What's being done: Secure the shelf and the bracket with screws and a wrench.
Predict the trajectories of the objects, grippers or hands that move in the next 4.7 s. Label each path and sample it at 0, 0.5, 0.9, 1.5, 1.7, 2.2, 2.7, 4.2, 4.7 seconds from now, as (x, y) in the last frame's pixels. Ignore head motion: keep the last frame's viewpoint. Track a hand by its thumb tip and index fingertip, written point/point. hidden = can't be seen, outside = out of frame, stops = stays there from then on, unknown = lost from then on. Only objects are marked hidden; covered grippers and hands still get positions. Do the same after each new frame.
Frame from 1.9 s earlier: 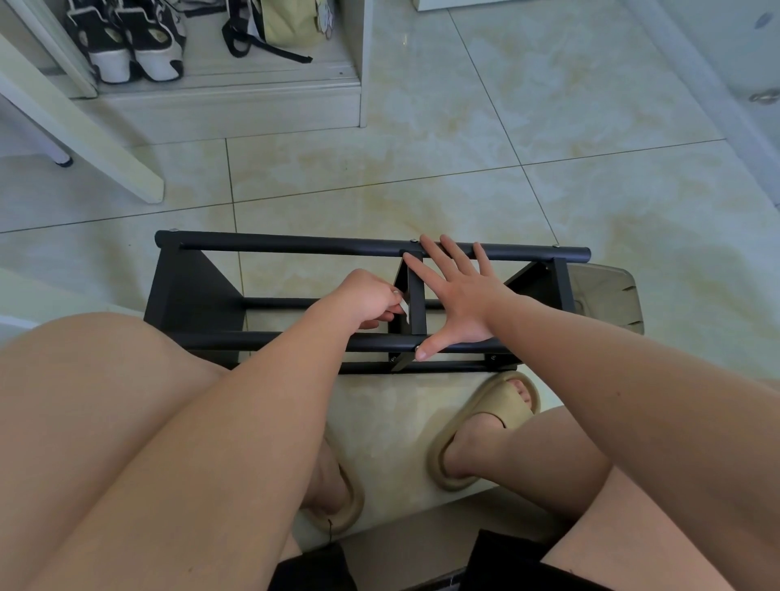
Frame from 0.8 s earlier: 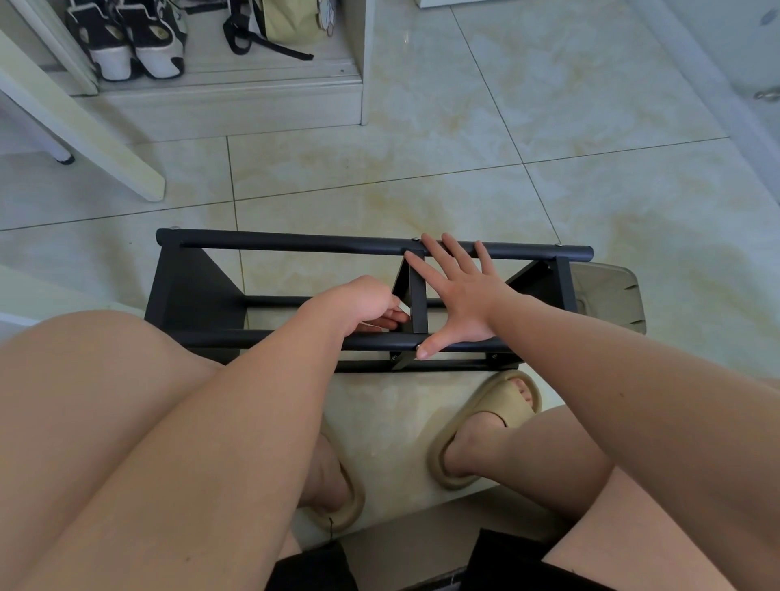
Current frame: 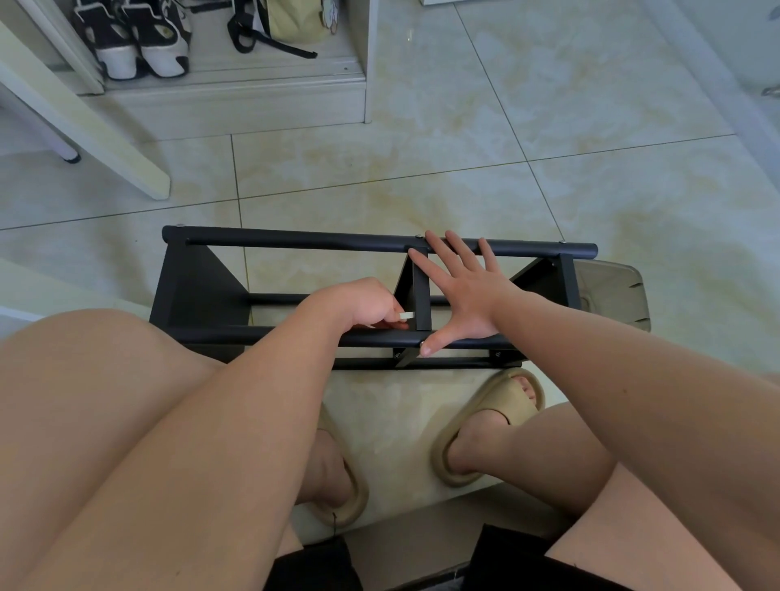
black three-tier shelf rack: (383, 295) (383, 295) (384, 292) (385, 292) (381, 273) (360, 232) (356, 231) (335, 224) (336, 224)
small silver wrench: (405, 316) (406, 320) (408, 231) (387, 222) (380, 202) (368, 235) (371, 274) (366, 257) (370, 254)
left hand: (392, 318)/(406, 323) (394, 325)/(393, 327) (372, 225)/(367, 240) (365, 230)/(368, 250) (358, 214)/(359, 210) (347, 237)/(345, 236) (347, 269)/(339, 279) (372, 260)/(372, 263) (370, 253)/(373, 255)
right hand: (419, 352)/(414, 245) (419, 353)/(413, 245) (454, 279)/(447, 222) (439, 255)/(447, 255) (433, 230)/(441, 228) (413, 260)/(417, 257) (405, 294)/(408, 286) (370, 287)/(378, 230) (370, 287)/(377, 231)

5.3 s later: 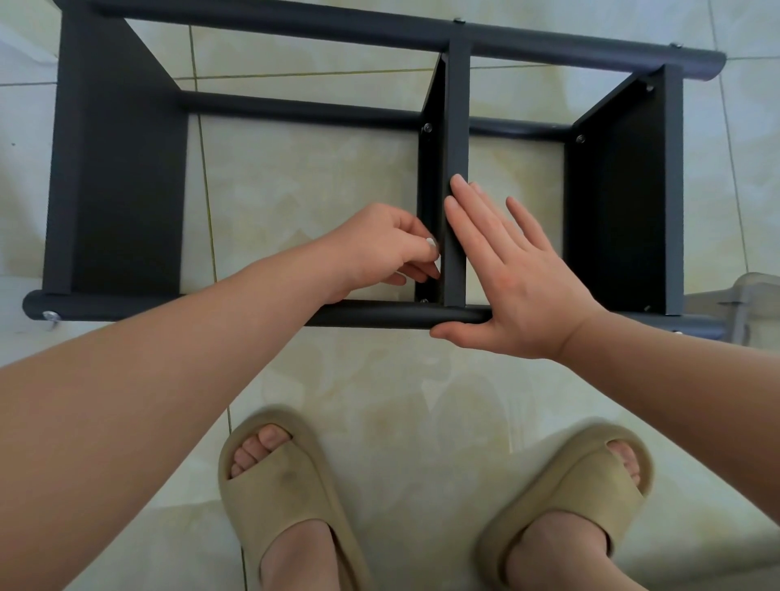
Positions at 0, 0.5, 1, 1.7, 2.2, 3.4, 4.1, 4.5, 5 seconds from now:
small silver wrench: (433, 246) (436, 261) (433, 257) (427, 275) (427, 287) (432, 240) (432, 238) (436, 244) (435, 255)
left hand: (434, 250)/(437, 254) (430, 252)/(433, 254) (432, 251)/(431, 258) (413, 274)/(421, 280) (410, 298)/(415, 302) (436, 235)/(439, 245) (435, 237)/(435, 238) (431, 234)/(433, 240) (432, 248)/(436, 255)

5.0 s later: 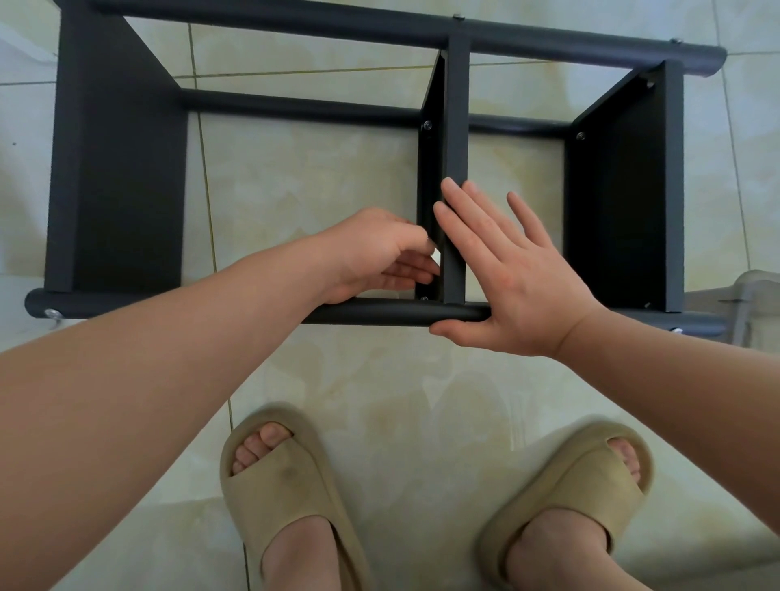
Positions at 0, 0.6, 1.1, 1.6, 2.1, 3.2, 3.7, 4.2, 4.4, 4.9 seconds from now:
small silver wrench: (435, 253) (431, 264) (428, 271) (426, 282) (431, 266) (431, 244) (434, 255) (432, 259) (431, 263) (429, 269)
left hand: (432, 246)/(435, 253) (419, 258)/(432, 263) (410, 268)/(422, 274) (406, 298)/(416, 299) (434, 259)/(435, 262) (433, 238)/(432, 237) (427, 247)/(433, 256) (423, 251)/(433, 260) (417, 256)/(429, 265) (415, 266)/(426, 278)

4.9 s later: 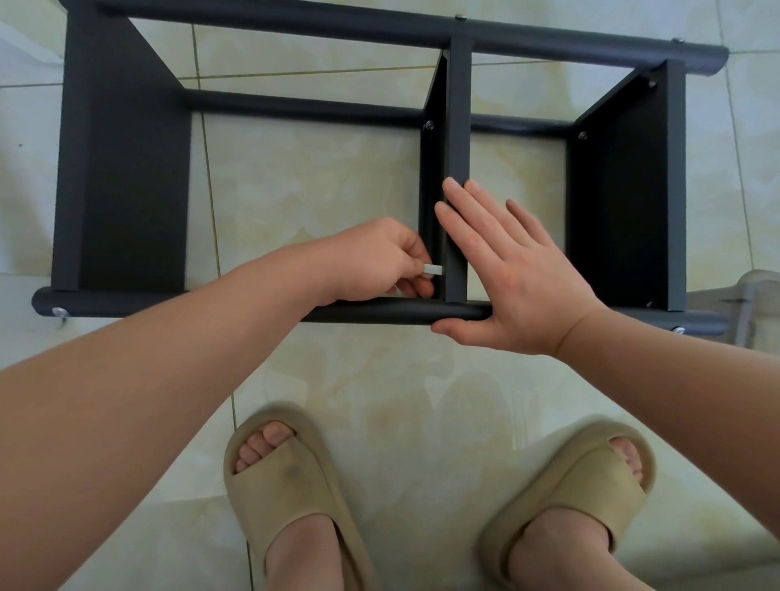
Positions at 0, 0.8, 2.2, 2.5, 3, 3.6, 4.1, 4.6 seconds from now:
black three-tier shelf rack: (379, 171) (379, 172) (403, 232) (439, 345) (482, 418) (475, 412) (477, 399) (476, 403)
small silver wrench: (431, 269) (433, 282) (429, 114) (458, 298) (522, 409) (505, 430) (549, 452) (539, 413)
left hand: (417, 266)/(428, 278) (424, 287)/(420, 297) (352, 145)/(344, 188) (379, 315)/(390, 301) (463, 427)/(465, 414) (463, 417)/(460, 431) (546, 437)/(547, 454) (537, 404)/(538, 377)
right hand: (431, 317)/(448, 203) (432, 319)/(447, 205) (576, 241)/(577, 184) (582, 430)/(583, 373) (620, 549)/(651, 432) (562, 557)/(616, 302) (561, 555)/(602, 302) (564, 556)/(603, 302)

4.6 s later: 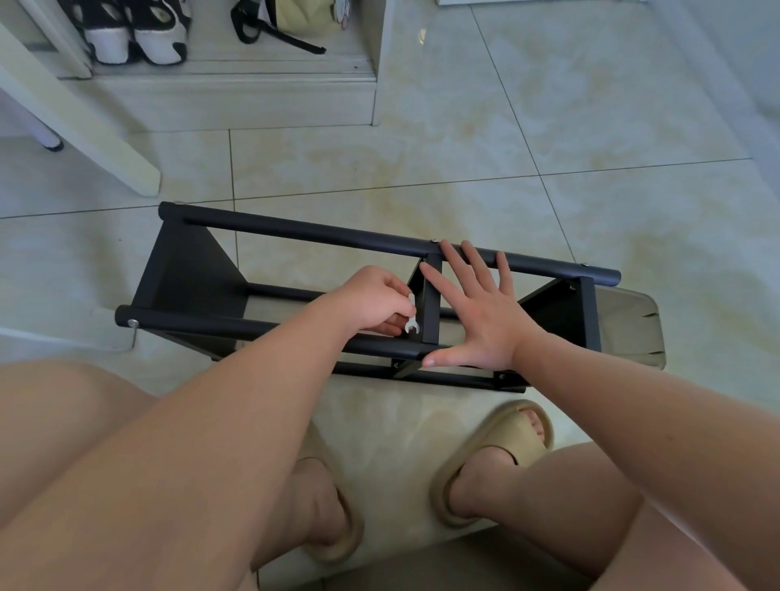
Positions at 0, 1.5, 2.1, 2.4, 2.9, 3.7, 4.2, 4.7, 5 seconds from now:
small silver wrench: (412, 317) (415, 312) (414, 318) (412, 322) (413, 328) (403, 320) (413, 310) (415, 300) (416, 297)
left hand: (410, 312)/(409, 300) (410, 300)/(413, 310) (402, 310)/(410, 319) (400, 319)/(411, 330) (399, 327)/(408, 333) (395, 316)/(394, 325) (416, 304)/(414, 301) (421, 299)/(417, 292) (417, 290)/(416, 289)

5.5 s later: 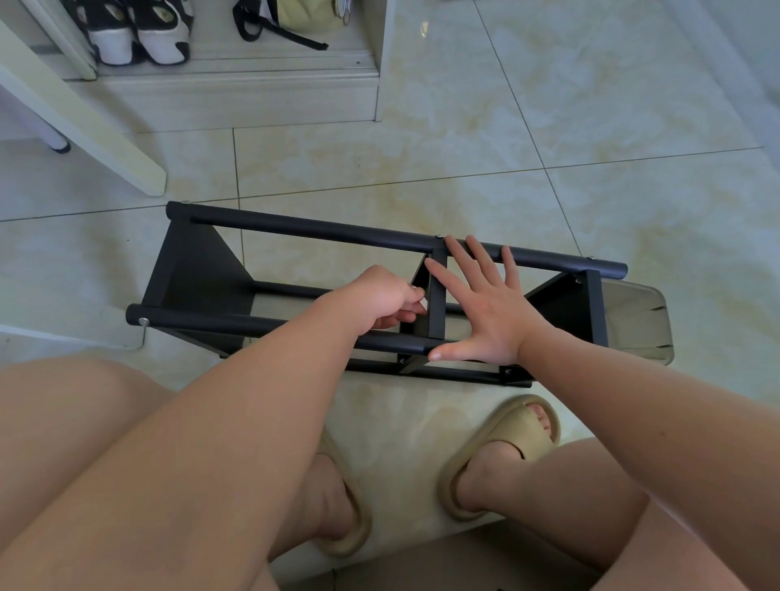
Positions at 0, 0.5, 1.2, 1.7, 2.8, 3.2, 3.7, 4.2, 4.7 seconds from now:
small silver wrench: (423, 302) (422, 306) (421, 314) (419, 320) (420, 315) (422, 300) (421, 289) (423, 306) (422, 309)
left hand: (420, 289)/(420, 296) (419, 290)/(419, 302) (412, 303)/(418, 312) (408, 316)/(415, 327) (421, 311)/(422, 317) (422, 291)/(421, 292) (419, 279)/(416, 281) (416, 294)/(423, 302) (413, 297)/(419, 304)

